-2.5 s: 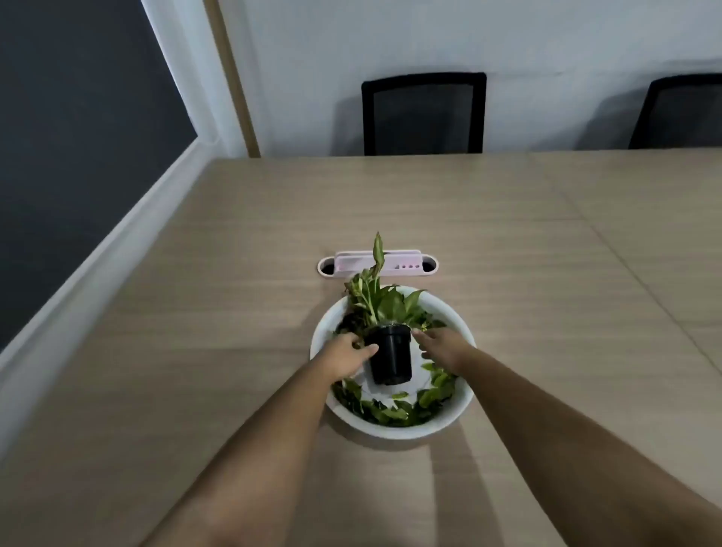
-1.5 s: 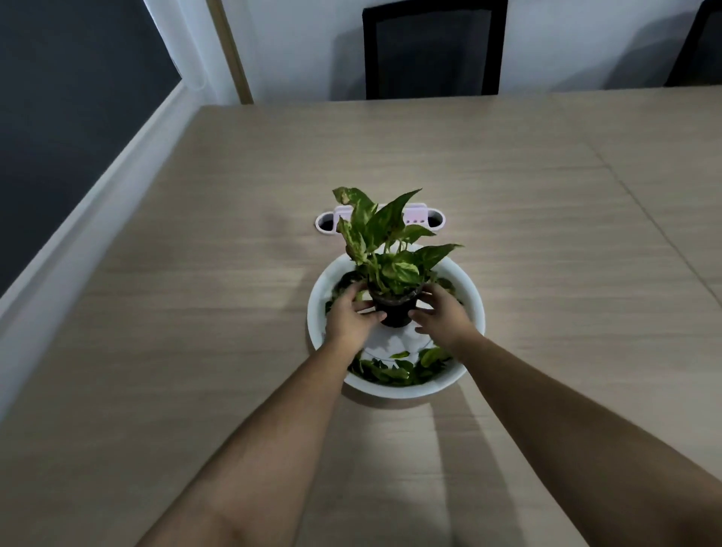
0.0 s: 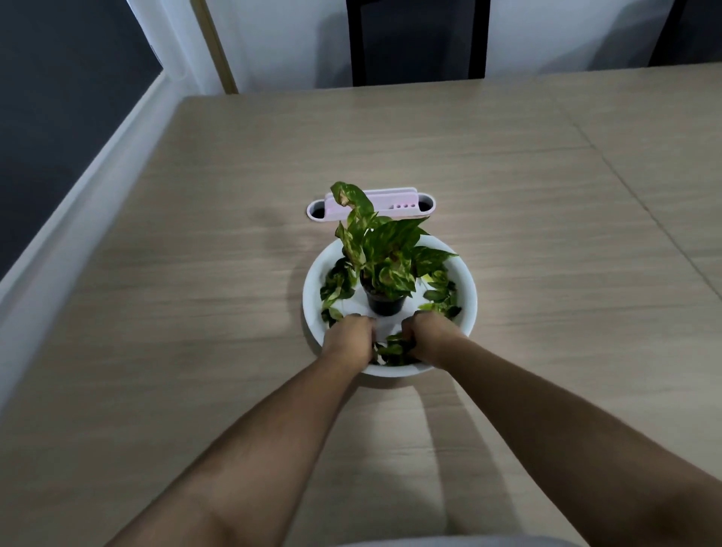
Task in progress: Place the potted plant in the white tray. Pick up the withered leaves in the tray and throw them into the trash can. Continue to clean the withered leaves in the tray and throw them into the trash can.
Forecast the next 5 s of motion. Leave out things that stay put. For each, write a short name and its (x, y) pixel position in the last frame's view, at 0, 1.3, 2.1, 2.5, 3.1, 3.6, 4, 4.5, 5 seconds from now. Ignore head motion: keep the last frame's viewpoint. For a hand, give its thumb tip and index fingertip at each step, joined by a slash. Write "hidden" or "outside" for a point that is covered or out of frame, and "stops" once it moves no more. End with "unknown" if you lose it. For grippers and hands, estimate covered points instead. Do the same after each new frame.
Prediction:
bunch of withered leaves: (371, 348) outside outside hidden hidden hidden hidden hidden hidden
bunch of withered leaves: (406, 342) outside outside hidden hidden hidden hidden hidden hidden
bunch of withered leaves: hidden hidden hidden hidden hidden (357, 347) (367, 347) (359, 334) (119, 433)
bunch of withered leaves: hidden hidden hidden hidden hidden (395, 350) (395, 348) (395, 334) (191, 411)
left hand: (362, 339)/(371, 340) outside outside outside (154, 415)/(161, 399) (358, 354)/(352, 336) (357, 340)/(361, 329) (337, 332)/(354, 336) (95, 456)/(109, 440)
right hand: (412, 349)/(411, 342) (92, 534)/outside outside outside (224, 376)/(212, 379) (402, 360)/(401, 349) (399, 359)/(395, 345) (409, 334)/(397, 336) (211, 404)/(196, 413)

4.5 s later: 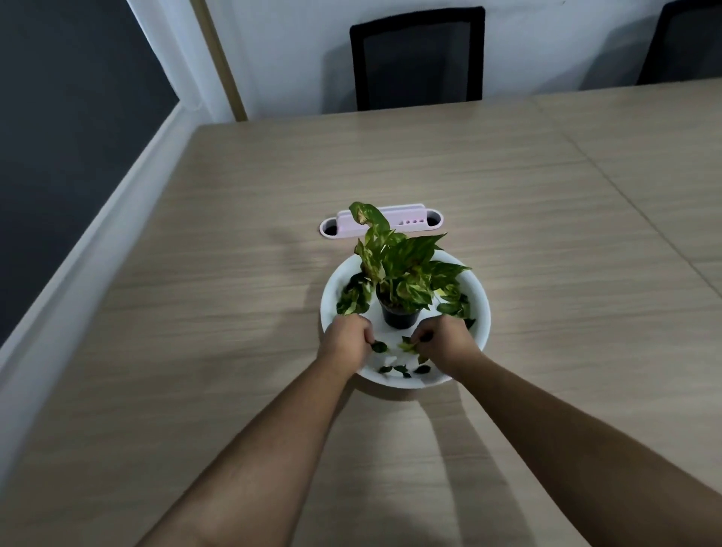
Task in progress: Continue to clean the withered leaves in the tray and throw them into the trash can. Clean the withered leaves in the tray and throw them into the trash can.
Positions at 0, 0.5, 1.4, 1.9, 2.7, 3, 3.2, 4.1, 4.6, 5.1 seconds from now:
bunch of withered leaves: (377, 345) (153, 445) outside hidden hidden hidden hidden hidden hidden hidden
bunch of withered leaves: (412, 344) (222, 422) outside hidden hidden hidden hidden hidden hidden hidden
bunch of withered leaves: hidden (373, 349) (373, 349) (373, 349) (373, 349) (373, 349) (373, 349) (373, 350) (370, 343) (361, 336)
bunch of withered leaves: hidden (411, 351) (411, 351) (411, 351) (411, 351) (411, 351) (411, 351) (412, 356) (399, 372) (418, 341)
left hand: (355, 344)/(372, 347) (131, 468)/(144, 452) outside outside (369, 364)/(360, 339) (395, 369)/(374, 340) (387, 363)/(374, 342) (365, 349)/(369, 349) (362, 345)/(368, 348) (354, 340)/(359, 342)
right hand: (426, 344)/(415, 346) (240, 415)/(227, 424) outside outside (423, 375)/(416, 370) (425, 368)/(414, 346) (407, 373)/(404, 341) (420, 360)/(410, 359) (404, 375)/(399, 378) (423, 344)/(417, 341)

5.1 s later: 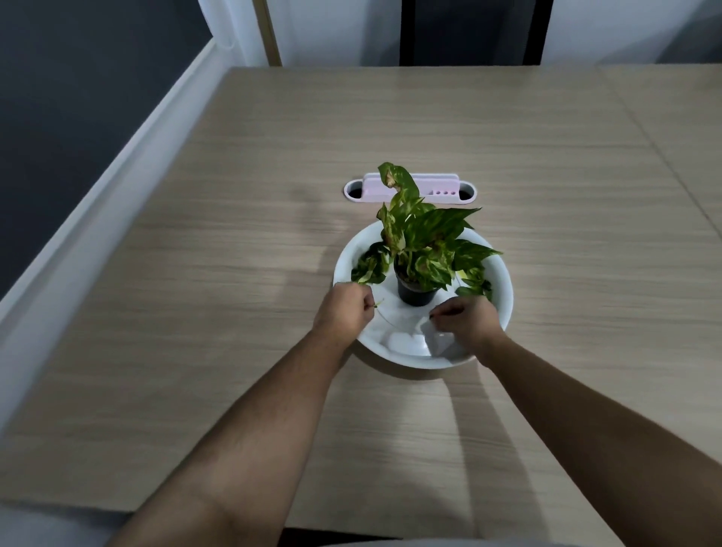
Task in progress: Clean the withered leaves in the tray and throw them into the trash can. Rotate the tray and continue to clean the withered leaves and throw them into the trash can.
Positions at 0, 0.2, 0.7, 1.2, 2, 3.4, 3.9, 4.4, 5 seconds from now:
round white tray: (422, 293) (422, 293) (422, 293) (422, 293) (422, 293) (392, 284) (377, 286) stops
bunch of withered leaves: (375, 305) (332, 304) outside outside hidden hidden hidden hidden hidden
bunch of withered leaves: (433, 317) (377, 331) (2, 546) outside hidden hidden hidden hidden hidden
bunch of withered leaves: hidden hidden hidden hidden hidden hidden (346, 324) (364, 326) (351, 303)
bunch of withered leaves: hidden hidden hidden hidden hidden (367, 333) (367, 333) (380, 326) (385, 303)
left hand: (367, 307)/(371, 311) (328, 307)/(331, 308) outside outside outside (339, 331)/(353, 321) (333, 343)/(338, 327) (369, 337)/(368, 309) (343, 307)/(348, 305)
right hand: (438, 321)/(431, 317) (381, 333)/(376, 332) (23, 538)/outside outside outside (418, 346)/(407, 340) (403, 353)/(391, 348) (398, 325)/(402, 315) (403, 308)/(399, 309)

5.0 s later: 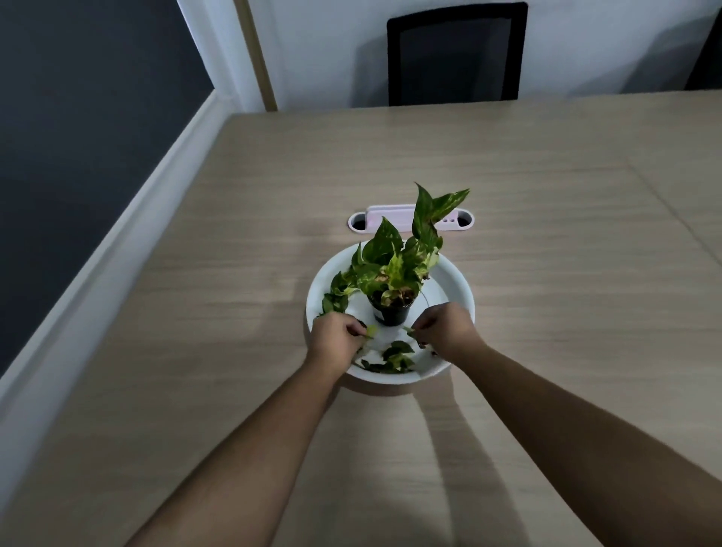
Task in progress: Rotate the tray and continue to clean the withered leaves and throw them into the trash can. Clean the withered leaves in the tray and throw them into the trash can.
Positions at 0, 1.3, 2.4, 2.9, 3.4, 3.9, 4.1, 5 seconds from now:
bunch of withered leaves: (368, 332) outside hidden hidden hidden hidden hidden hidden
bunch of withered leaves: (412, 332) outside hidden hidden hidden hidden hidden hidden
bunch of withered leaves: (373, 367) (373, 367) (373, 367) (373, 367) (373, 367) (373, 367) (381, 365) (401, 363)
bunch of withered leaves: (398, 355) (398, 355) (398, 355) (398, 355) (398, 355) (398, 356) (396, 356) (416, 336)
left hand: (360, 337)/(365, 334) outside (307, 387)/(305, 374) (285, 411)/(294, 399) (326, 343)/(342, 345) (379, 365)/(372, 356) (368, 357)/(373, 357) (387, 358)/(392, 354)
right hand: (419, 334)/(416, 336) outside (398, 367)/(395, 370) (438, 341)/(434, 336) (430, 336)/(424, 339) (399, 362)/(395, 351) (400, 361)/(388, 355) (429, 333)/(416, 333)

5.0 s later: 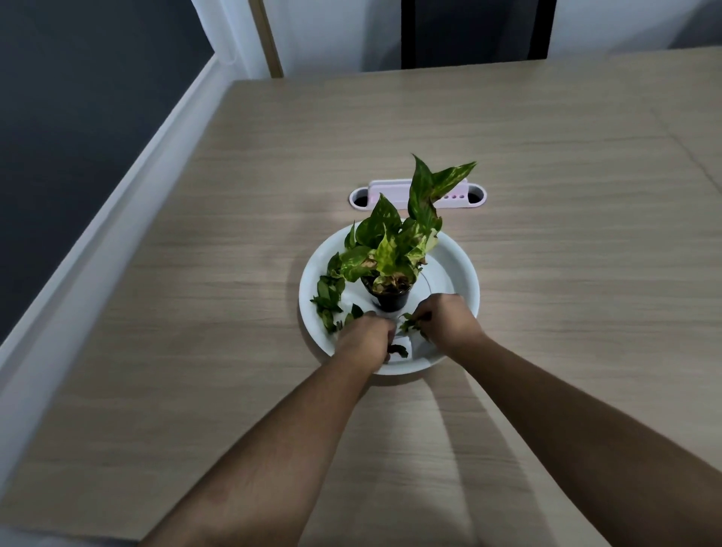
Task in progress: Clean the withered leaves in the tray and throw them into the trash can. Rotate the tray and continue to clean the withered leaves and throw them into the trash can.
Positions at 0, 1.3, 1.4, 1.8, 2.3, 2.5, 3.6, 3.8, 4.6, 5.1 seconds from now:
bunch of withered leaves: (396, 351) (394, 345) (402, 330) (407, 330) (308, 332) (135, 431) outside hidden hidden hidden
bunch of withered leaves: (412, 323) (424, 314) (425, 312) (432, 314) (358, 355) (213, 418) outside hidden hidden hidden
left hand: (381, 345)/(387, 340) (388, 345)/(396, 342) (392, 334)/(399, 329) (399, 325)/(407, 321) (300, 340)/(311, 336) (130, 445)/(142, 432) outside outside (284, 367)/(288, 331) (343, 365)/(354, 350)
right hand: (427, 320)/(414, 319) (440, 314)/(425, 310) (442, 314)/(426, 308) (450, 316)/(434, 312) (371, 352)/(357, 352) (239, 405)/(226, 410) outside outside (367, 350)/(361, 336) (427, 366)/(405, 357)

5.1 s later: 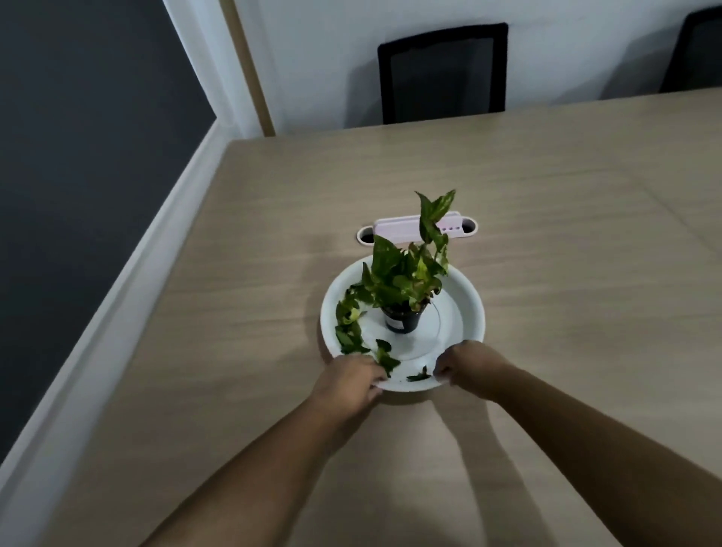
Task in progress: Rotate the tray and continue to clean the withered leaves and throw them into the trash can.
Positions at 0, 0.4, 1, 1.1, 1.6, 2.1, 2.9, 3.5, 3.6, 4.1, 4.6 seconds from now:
round white tray: (403, 323) (395, 324) (392, 319) (393, 320) (384, 321) (384, 321) (384, 321) (384, 321) hidden hidden hidden
bunch of withered leaves: (385, 358) (385, 358) (385, 358) (385, 358) (385, 358) (413, 349) (372, 338) outside outside outside hidden
small withered leaf: (419, 376) hidden hidden hidden (434, 352) (433, 345) (432, 333) outside outside outside hidden
left hand: (380, 385)/(387, 371) (355, 384)/(353, 366) (368, 387)/(366, 369) (369, 388)/(366, 370) (385, 370)/(374, 354) (417, 361)/(408, 344) (374, 345)/(378, 342) outside outside outside outside
right hand: (456, 378)/(434, 372) (434, 385)/(416, 382) (435, 354)/(435, 340) (437, 346)/(435, 338) (444, 339)/(432, 346) (430, 353)/(439, 341) (445, 332)/(433, 334) outside outside outside outside

